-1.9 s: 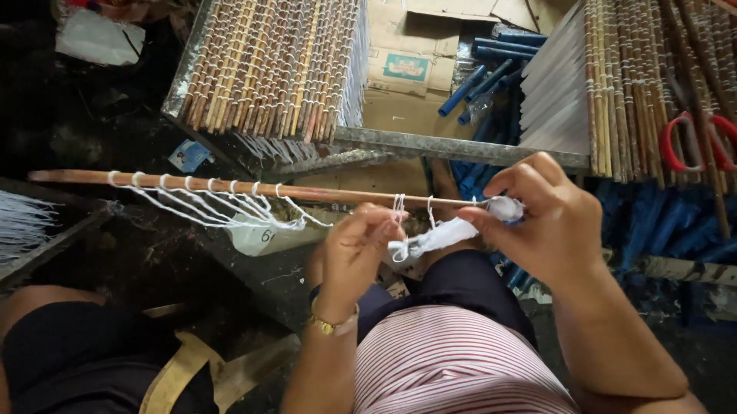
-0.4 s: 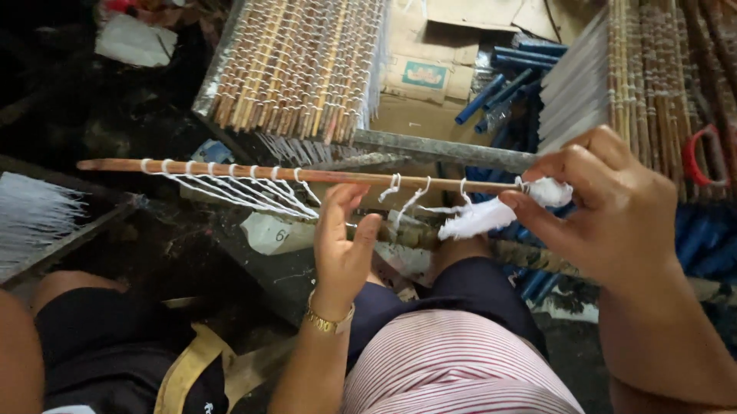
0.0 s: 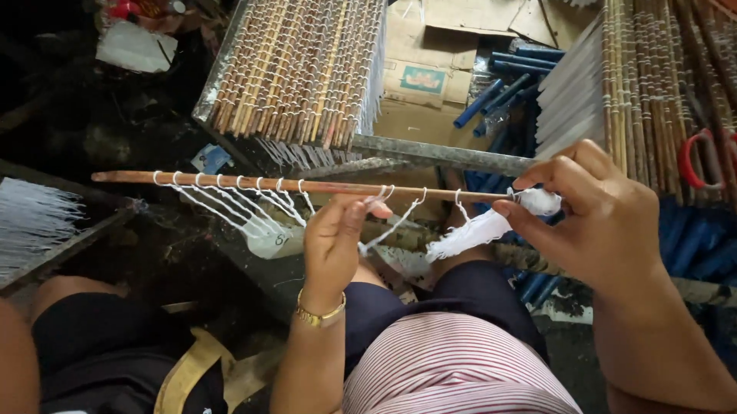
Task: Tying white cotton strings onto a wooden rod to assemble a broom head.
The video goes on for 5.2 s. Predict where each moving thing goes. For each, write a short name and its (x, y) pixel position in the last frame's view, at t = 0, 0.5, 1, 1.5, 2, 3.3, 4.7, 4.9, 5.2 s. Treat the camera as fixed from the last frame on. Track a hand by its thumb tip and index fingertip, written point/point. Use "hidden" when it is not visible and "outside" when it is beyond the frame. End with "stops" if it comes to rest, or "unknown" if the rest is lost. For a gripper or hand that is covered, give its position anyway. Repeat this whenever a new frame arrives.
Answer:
wooden rod with tied white strings: (317, 186) (278, 180) (307, 179) (374, 122) (395, 114) (378, 156) (275, 200) (250, 195) (244, 196)
bundle of white cotton strings: (489, 223) (470, 228) (473, 227) (530, 196) (558, 180) (536, 214) (459, 238) (464, 243) (462, 259)
left hand: (358, 205)/(380, 204) (388, 209)/(401, 220) (303, 198)/(316, 208) (333, 215)/(353, 241) (330, 203)/(326, 187) (341, 203)/(325, 168) (439, 237)/(435, 219) (451, 241)/(447, 231) (409, 232)/(420, 218)
right hand: (495, 202)/(525, 188) (482, 203)/(506, 191) (483, 202)/(508, 195) (576, 152)/(578, 146) (592, 142)/(595, 142) (558, 180)/(588, 168) (486, 220)/(473, 208) (472, 230)/(476, 214) (479, 232)/(481, 220)

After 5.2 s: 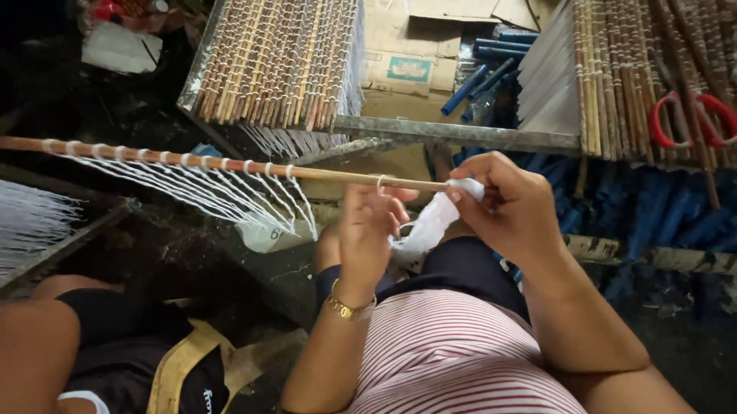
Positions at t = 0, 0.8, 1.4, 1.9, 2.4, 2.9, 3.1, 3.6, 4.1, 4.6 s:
wooden rod with tied white strings: (225, 163) (219, 186) (223, 175) (243, 168) (230, 160) (216, 163) (222, 159) (233, 137) (293, 90) (291, 115)
bundle of white cotton strings: (438, 216) (433, 237) (440, 221) (438, 180) (429, 184) (428, 179) (427, 181) (423, 175) (464, 159) (460, 157)
left hand: (387, 195)/(398, 181) (402, 218)/(402, 229) (433, 222)/(435, 215) (373, 191)/(374, 190) (357, 185)/(339, 174) (337, 173)/(341, 153) (335, 177)/(352, 176) (292, 163)/(311, 167) (340, 205)/(353, 226) (380, 171)/(380, 132)
right hand: (452, 189)/(452, 177) (452, 210)/(442, 205) (446, 202)/(438, 190) (438, 165)/(435, 161) (440, 160)/(436, 153) (437, 158)/(435, 150) (439, 157)/(438, 149) (443, 151)/(448, 146) (499, 101)/(512, 95) (480, 129)/(489, 123)

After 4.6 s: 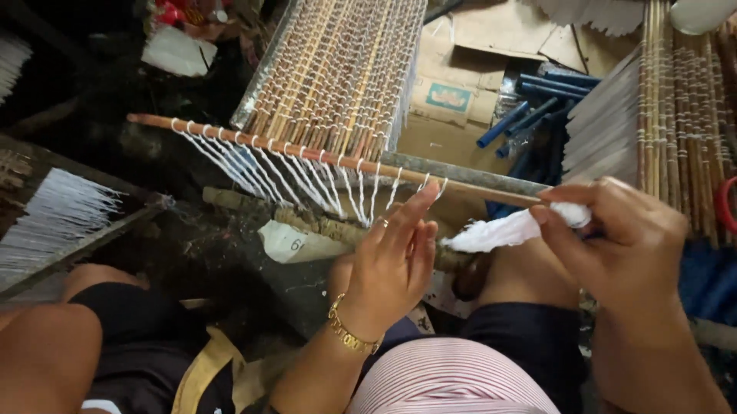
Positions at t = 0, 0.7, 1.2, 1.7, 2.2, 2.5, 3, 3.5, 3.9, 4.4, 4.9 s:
wooden rod with tied white strings: (346, 162) (291, 155) (294, 153) (293, 151) (291, 161) (290, 166) (294, 162) (293, 155) (299, 194) (308, 213) (314, 210)
bundle of white cotton strings: (512, 228) (493, 236) (476, 245) (481, 241) (476, 246) (472, 247) (475, 245) (476, 244) (481, 244) outside (543, 299)
left hand: (428, 230)/(434, 193) (476, 228)/(486, 226) (449, 220)/(456, 219) (467, 230)/(459, 225) (474, 231)/(468, 226) (452, 219)/(458, 227) (459, 225)/(454, 212) (458, 223)/(467, 225) (428, 223)/(441, 216) (404, 238)/(413, 233) (425, 238)/(435, 233)
right hand: (538, 204)/(548, 199) (521, 219)/(516, 209) (506, 220)/(503, 212) (514, 220)/(501, 206) (507, 224)/(497, 209) (509, 220)/(499, 210) (513, 219)/(500, 210) (517, 211)/(497, 198) (519, 238)/(519, 225) outside (491, 294)/(497, 270)

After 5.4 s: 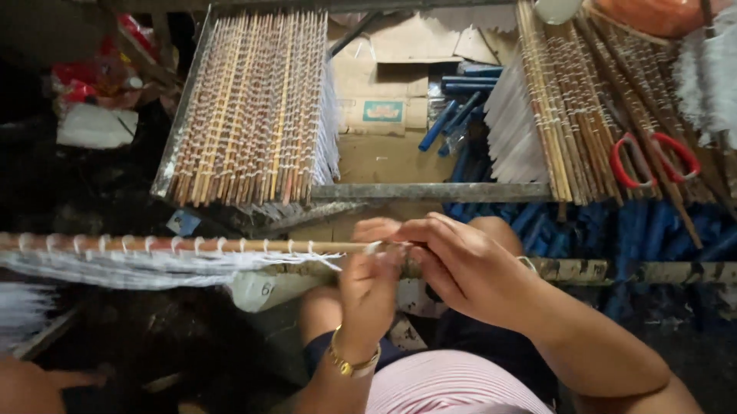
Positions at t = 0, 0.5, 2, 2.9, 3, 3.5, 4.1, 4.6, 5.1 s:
wooden rod with tied white strings: (201, 245) (200, 251) outside (398, 67) (388, 77) (330, 100) (321, 103) hidden hidden
left hand: (395, 248)/(400, 237) (383, 256)/(395, 254) (373, 272)/(386, 286) (385, 295)/(388, 302) (383, 295)/(388, 302) (379, 297)/(383, 304) (367, 300)/(370, 304) (316, 122)/(321, 107) (324, 128)/(324, 109)
right hand: (416, 253)/(399, 238) (411, 244)/(422, 237) (607, 48)/(607, 21) (468, 143)/(455, 121) (444, 156)/(434, 132) (345, 177)/(342, 150) (324, 182)/(327, 146) (390, 342)/(379, 326) (394, 333)/(384, 319)

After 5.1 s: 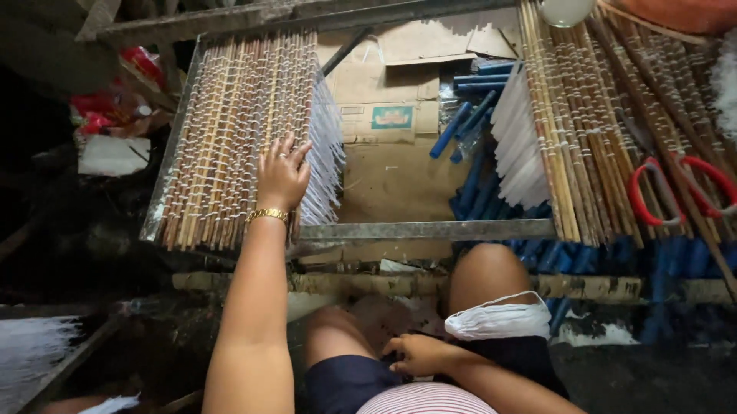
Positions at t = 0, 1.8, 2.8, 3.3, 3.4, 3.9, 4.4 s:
bundle of white cotton strings: (499, 321) (498, 326) (495, 322) (391, 331) (371, 318) (363, 316) (357, 309)
bare wooden rod: (668, 170) (651, 265) (609, 348) (555, 330) (536, 321) (507, 304) (506, 303)
left hand: (309, 163)/(311, 142) (448, 356)/(443, 330) (440, 345)/(439, 330) (366, 345)/(349, 328) (356, 344)/(330, 320) (337, 337)/(321, 321) (340, 338)/(310, 316)
right hand: (393, 371)/(384, 353) outside (681, 355)/(701, 336) (607, 336)/(610, 344) (577, 324)/(584, 331) (540, 307)/(544, 311) (542, 308)/(550, 307)

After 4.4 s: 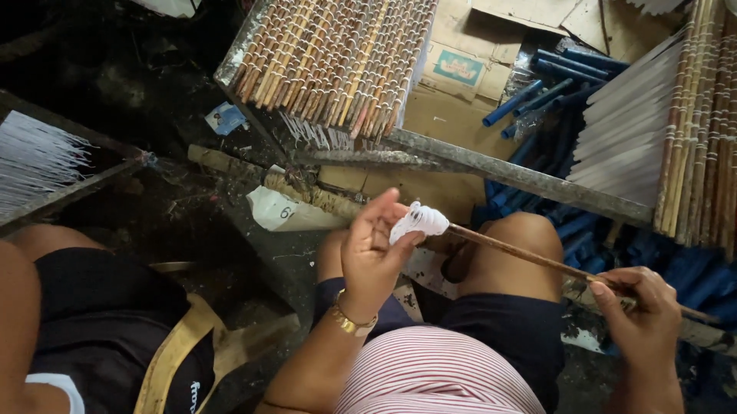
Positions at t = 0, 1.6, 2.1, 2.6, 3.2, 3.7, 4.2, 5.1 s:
bundle of white cotton strings: (419, 223) (442, 240) (507, 257) (471, 263) (498, 252) (462, 254) (463, 258) (482, 253)
bare wooden rod: (558, 267) (524, 268) (465, 238) (449, 237) (441, 227) (433, 225) (435, 225) (427, 224)
left hand: (419, 237)/(399, 205) (394, 218)/(411, 210) (422, 235)/(427, 218) (454, 252)/(457, 250) (452, 251)/(463, 250) (416, 229)/(426, 238) (404, 226)/(415, 226) (457, 255)/(457, 250)
right hand: (596, 281)/(602, 283) (498, 275)/(493, 240) (505, 250)/(497, 235) (482, 246)/(483, 241) (475, 247)/(487, 239) (494, 239)/(490, 240) (477, 242)/(488, 240) (485, 248)/(478, 232)

